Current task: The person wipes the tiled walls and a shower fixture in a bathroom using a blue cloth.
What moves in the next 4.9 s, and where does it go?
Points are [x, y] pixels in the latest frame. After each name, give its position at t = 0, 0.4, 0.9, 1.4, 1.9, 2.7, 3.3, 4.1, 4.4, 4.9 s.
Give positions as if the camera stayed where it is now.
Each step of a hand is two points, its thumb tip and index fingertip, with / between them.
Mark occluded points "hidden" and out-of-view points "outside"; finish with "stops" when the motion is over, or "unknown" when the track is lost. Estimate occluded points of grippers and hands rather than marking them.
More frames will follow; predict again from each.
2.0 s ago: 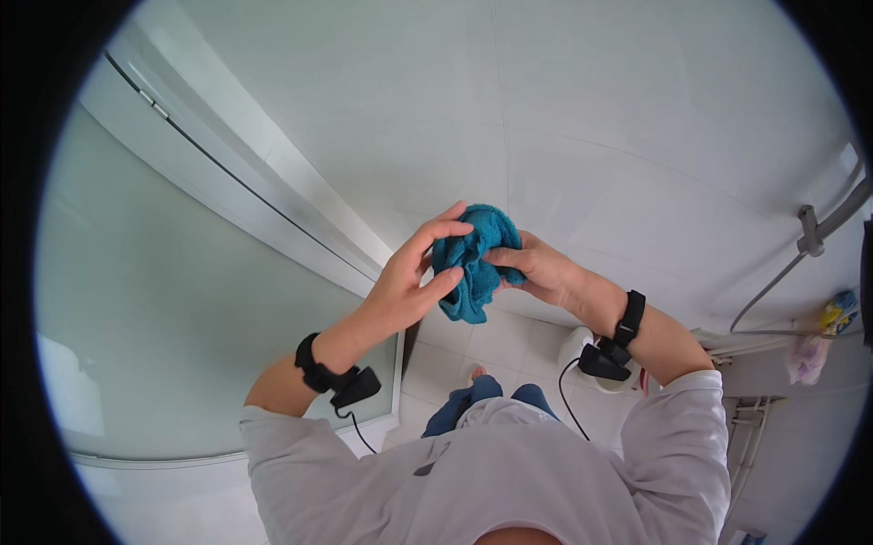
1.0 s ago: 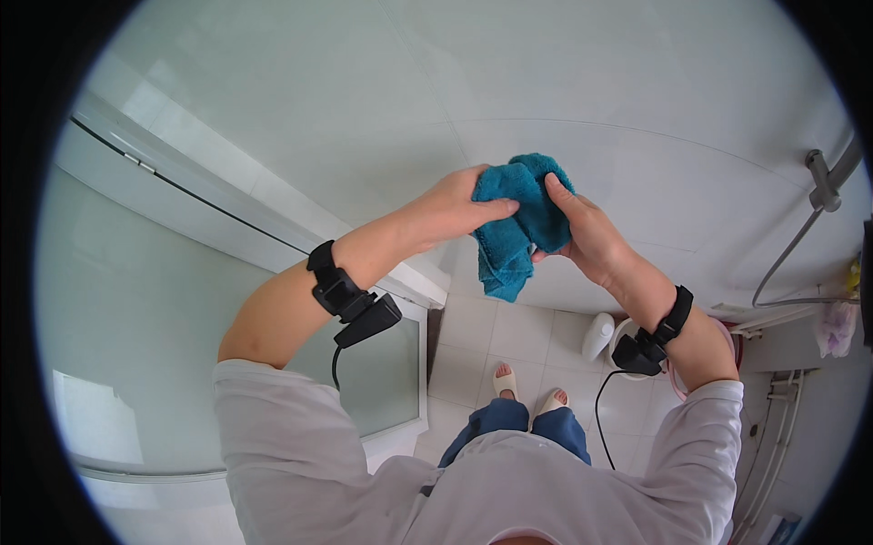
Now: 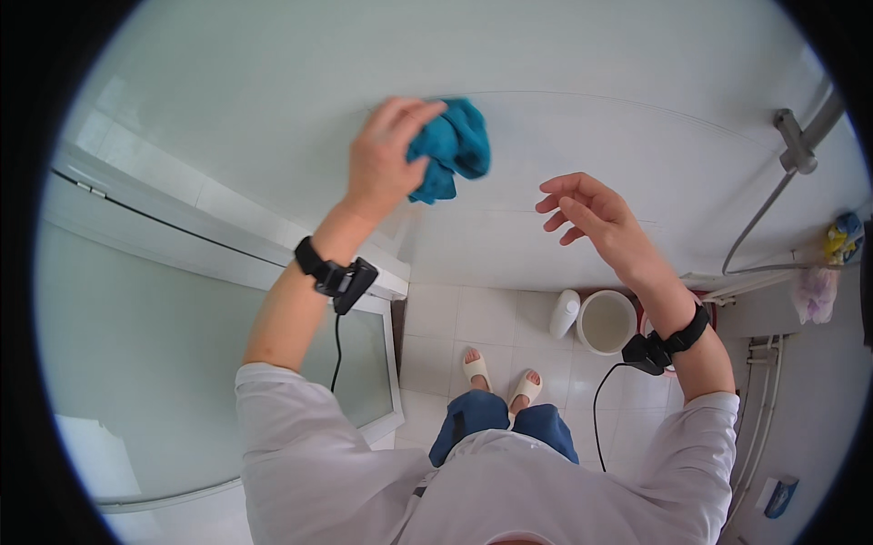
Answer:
blue cloth: [447, 146] outside [571, 127] [708, 64] outside [314, 105] [235, 165] [263, 211] [235, 195] [345, 226]
left hand: [419, 147]/[443, 110] outside [553, 152]/[591, 158] [692, 111]/[728, 115] [583, 45]/[625, 17] [355, 127]/[343, 98] [264, 153]/[234, 159] [278, 226]/[277, 214] [234, 198]/[213, 183] [340, 239]/[342, 220]
right hand: [567, 197]/[547, 191] [584, 202]/[562, 195] [623, 222]/[603, 211] [672, 220]/[656, 203] [691, 204]/[678, 189] [426, 115]/[403, 84] [325, 90]/[295, 58] [321, 82]/[305, 46] [322, 80]/[306, 44] [315, 83]/[301, 47]

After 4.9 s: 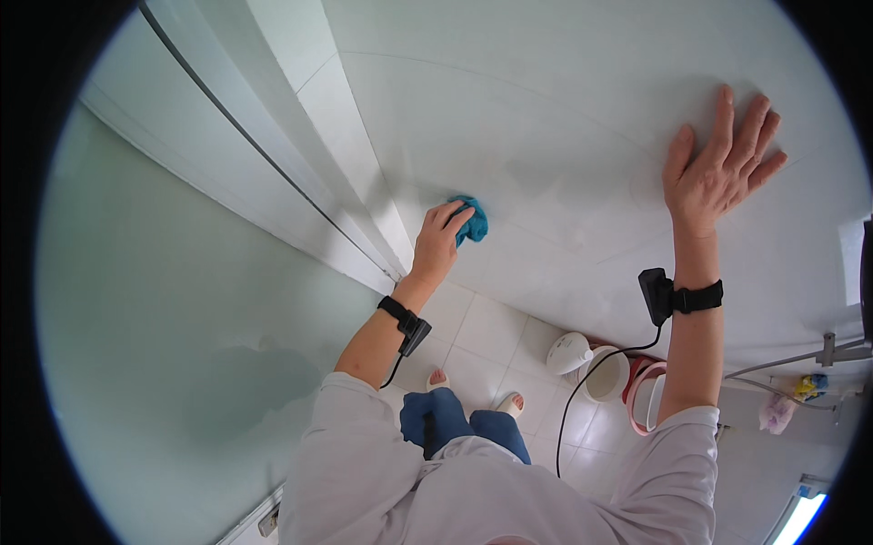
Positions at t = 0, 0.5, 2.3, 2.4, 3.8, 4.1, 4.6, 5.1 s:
blue cloth: [468, 219] [495, 141] [407, 203] [408, 208] [404, 281] [400, 246] stops
left hand: [450, 229]/[471, 211] [524, 196]/[551, 186] [416, 208]/[402, 196] [416, 214]/[402, 202] [405, 279]/[409, 272] [405, 253]/[410, 242] [404, 254]/[407, 242] [409, 256]/[414, 246]
right hand: [689, 120]/[720, 85] [687, 118]/[721, 85] [524, 250]/[522, 234] [524, 249]/[522, 235] [519, 245]/[529, 237] [523, 245]/[535, 237] [538, 237]/[542, 233] [552, 229]/[548, 232]

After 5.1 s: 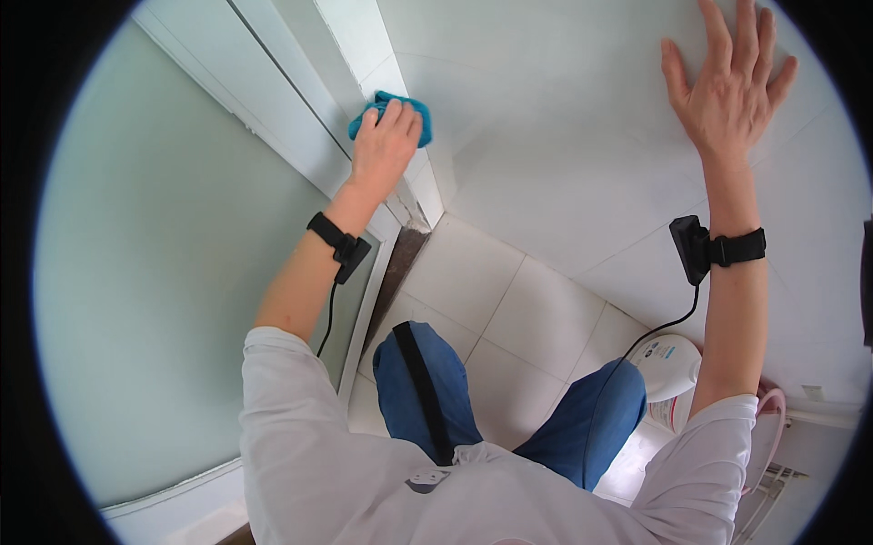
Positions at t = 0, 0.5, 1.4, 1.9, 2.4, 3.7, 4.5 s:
blue cloth: [393, 119] [379, 148] outside outside [537, 16] [483, 178] [500, 214]
left hand: [401, 141]/[411, 122] [387, 161]/[389, 142] [650, 23]/outside outside [581, 71]/[571, 28] [497, 171]/[485, 161] [483, 202]/[482, 203]
right hand: [701, 41]/outside [688, 39]/outside [669, 44]/[700, 2] [689, 60]/[726, 23] [749, 135]/[779, 104] [706, 196]/[729, 167] [644, 266]/[654, 244]

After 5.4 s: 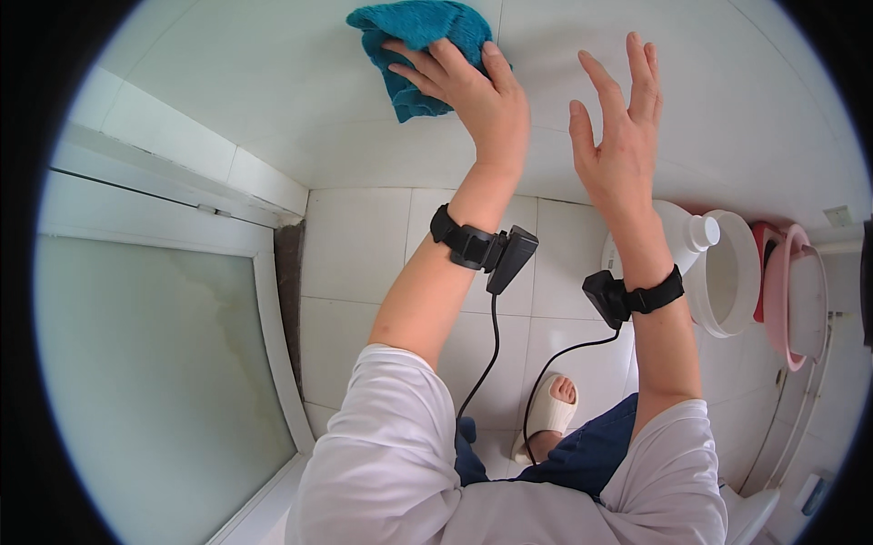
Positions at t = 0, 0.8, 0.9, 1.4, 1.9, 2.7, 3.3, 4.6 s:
blue cloth: [426, 49] [486, 9] outside outside outside outside outside outside
left hand: [484, 45]/[449, 23] [553, 55]/[543, 12] [556, 45]/outside [535, 17]/outside outside outside outside [597, 8]/[675, 16]
right hand: [580, 102]/[581, 59] [615, 84]/[647, 29] [623, 79]/[659, 24] [696, 30]/outside [676, 29]/outside [693, 100]/[734, 69] [694, 107]/[737, 78] [678, 109]/[727, 77]

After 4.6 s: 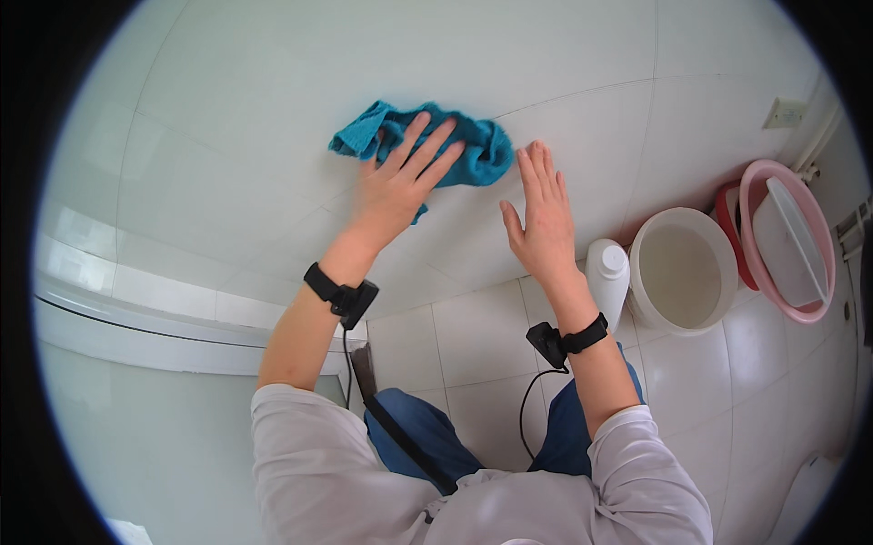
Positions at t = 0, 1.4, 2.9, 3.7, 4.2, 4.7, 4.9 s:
blue cloth: [423, 144] [482, 68] [557, 92] [368, 124] [541, 65] [225, 67] outside
left hand: [424, 179]/[459, 146] [490, 124]/[532, 77] [550, 129]/[596, 104] [384, 157]/[385, 107] [528, 99]/[575, 69] [360, 39]/[313, 9] [479, 6]/outside
right hand: [510, 204]/[526, 149] [529, 194]/[546, 139] [572, 180]/[616, 145] [558, 178]/[595, 136] [551, 191]/[580, 150] [555, 216]/[579, 176] [550, 231]/[575, 175]

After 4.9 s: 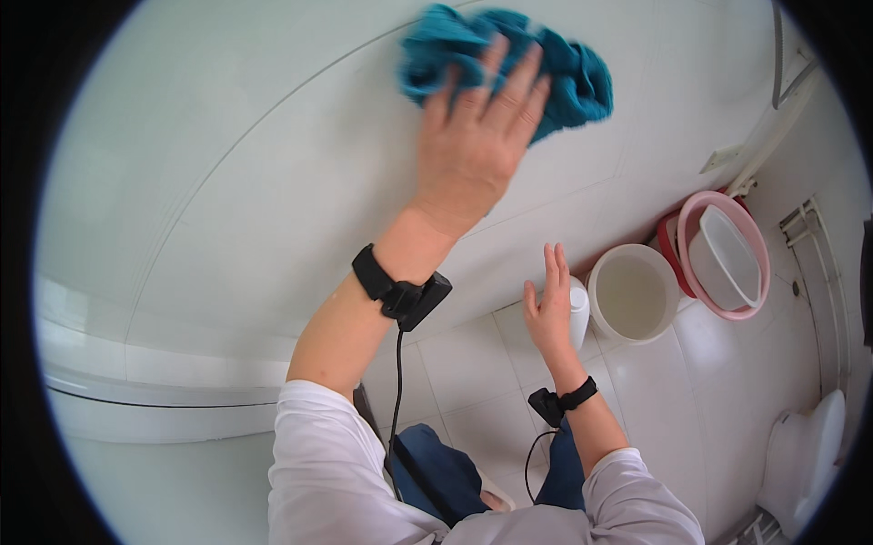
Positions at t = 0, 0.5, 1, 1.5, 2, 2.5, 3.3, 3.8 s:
blue cloth: [506, 72] [460, 140] [504, 118] [270, 99] [224, 110] hidden hidden hidden
left hand: [507, 150]/[537, 119] [441, 166]/[487, 134] [476, 151]/[526, 116] [267, 123]/[348, 58] [182, 172]/[213, 99] unknown
right hand: [530, 283]/[547, 245] [550, 312]/[571, 259] [560, 314]/[580, 252] [620, 213]/[632, 142] [680, 83]/[676, 16] unknown

